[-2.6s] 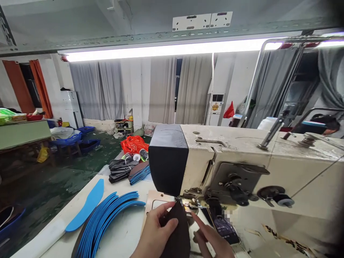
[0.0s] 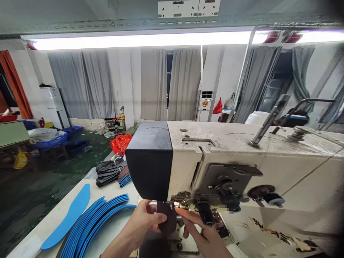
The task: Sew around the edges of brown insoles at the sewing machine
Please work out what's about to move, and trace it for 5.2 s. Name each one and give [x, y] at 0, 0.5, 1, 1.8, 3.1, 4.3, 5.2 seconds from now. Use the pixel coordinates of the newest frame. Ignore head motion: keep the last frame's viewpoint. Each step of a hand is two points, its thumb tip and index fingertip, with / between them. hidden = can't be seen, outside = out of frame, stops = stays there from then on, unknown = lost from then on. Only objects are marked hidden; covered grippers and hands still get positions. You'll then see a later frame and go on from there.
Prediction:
brown insole with blue backing: [167, 217] [149, 214] [153, 227] [161, 248] [162, 233] [156, 209] hidden
left hand: [169, 216]/[168, 204] [166, 212]/[160, 210] [165, 203]/[163, 193] [172, 229]/[167, 219] [170, 224]/[162, 202] [167, 197]/[166, 193] unknown

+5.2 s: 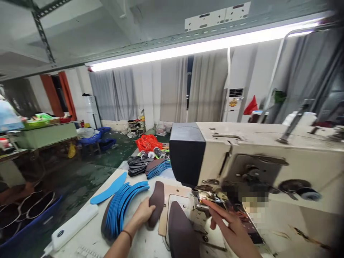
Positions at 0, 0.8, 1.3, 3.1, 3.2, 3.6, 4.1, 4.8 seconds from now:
brown insole with blue backing: hidden [159, 207] [159, 200] stops
brown insole with blue backing: [182, 233] [182, 233] [182, 233] [183, 241] [185, 237] [191, 221] [193, 214] [190, 210]

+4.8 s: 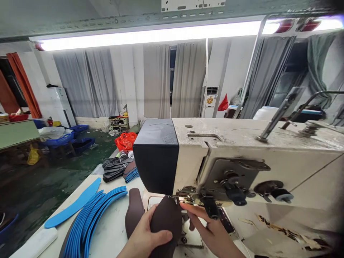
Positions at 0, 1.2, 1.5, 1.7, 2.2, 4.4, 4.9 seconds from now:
brown insole with blue backing: [166, 224] [173, 222] [172, 212] [171, 206] [147, 211] [151, 234] [155, 241]
left hand: [174, 236]/[171, 207] [177, 225]/[171, 205] [173, 221]/[171, 198] [172, 210]/[167, 199] [178, 216]/[172, 225] [163, 220]/[163, 202] [166, 234]/[169, 210]

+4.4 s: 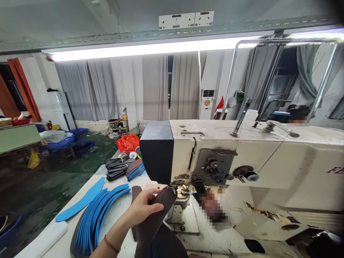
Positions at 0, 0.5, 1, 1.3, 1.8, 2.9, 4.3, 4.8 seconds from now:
brown insole with blue backing: [154, 217] [158, 219] [159, 207] [170, 204] [169, 204] [168, 193] [135, 168] [136, 203]
left hand: [164, 205]/[164, 193] [167, 214]/[169, 198] [168, 215]/[169, 201] [172, 218]/[173, 206] [171, 215]/[169, 202] [172, 193]/[168, 183] [139, 176]/[139, 170] [152, 208]/[153, 205]

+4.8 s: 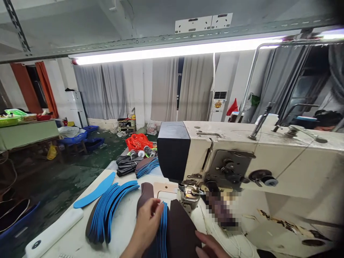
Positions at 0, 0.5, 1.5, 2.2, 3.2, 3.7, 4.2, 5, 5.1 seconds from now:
brown insole with blue backing: [182, 231] [179, 222] [177, 210] [175, 205] [181, 199] [169, 190] [162, 198] [181, 209] [181, 210]
left hand: [162, 205]/[162, 203] [188, 207]/[181, 193] [179, 220]/[175, 201] [181, 205]/[179, 193] [184, 205]/[181, 189] [185, 191]/[180, 192] [179, 188]/[176, 178] [185, 212]/[182, 207] [183, 214]/[181, 209]

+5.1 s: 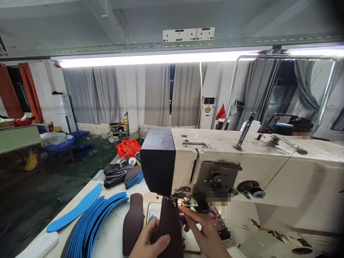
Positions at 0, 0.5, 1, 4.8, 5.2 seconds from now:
brown insole with blue backing: [169, 228] [164, 225] [166, 219] [127, 220] [127, 220]
brown insole with blue backing: hidden hidden hidden [165, 239] [166, 231]
left hand: [170, 234]/[170, 226] [169, 226]/[168, 212] [171, 215]/[167, 199] [169, 219]/[166, 211] [170, 215]/[169, 209]
right hand: [186, 215]/[178, 206] [187, 216]/[178, 206] [186, 215]/[178, 206] [189, 236]/[183, 215] [186, 220]/[178, 205]

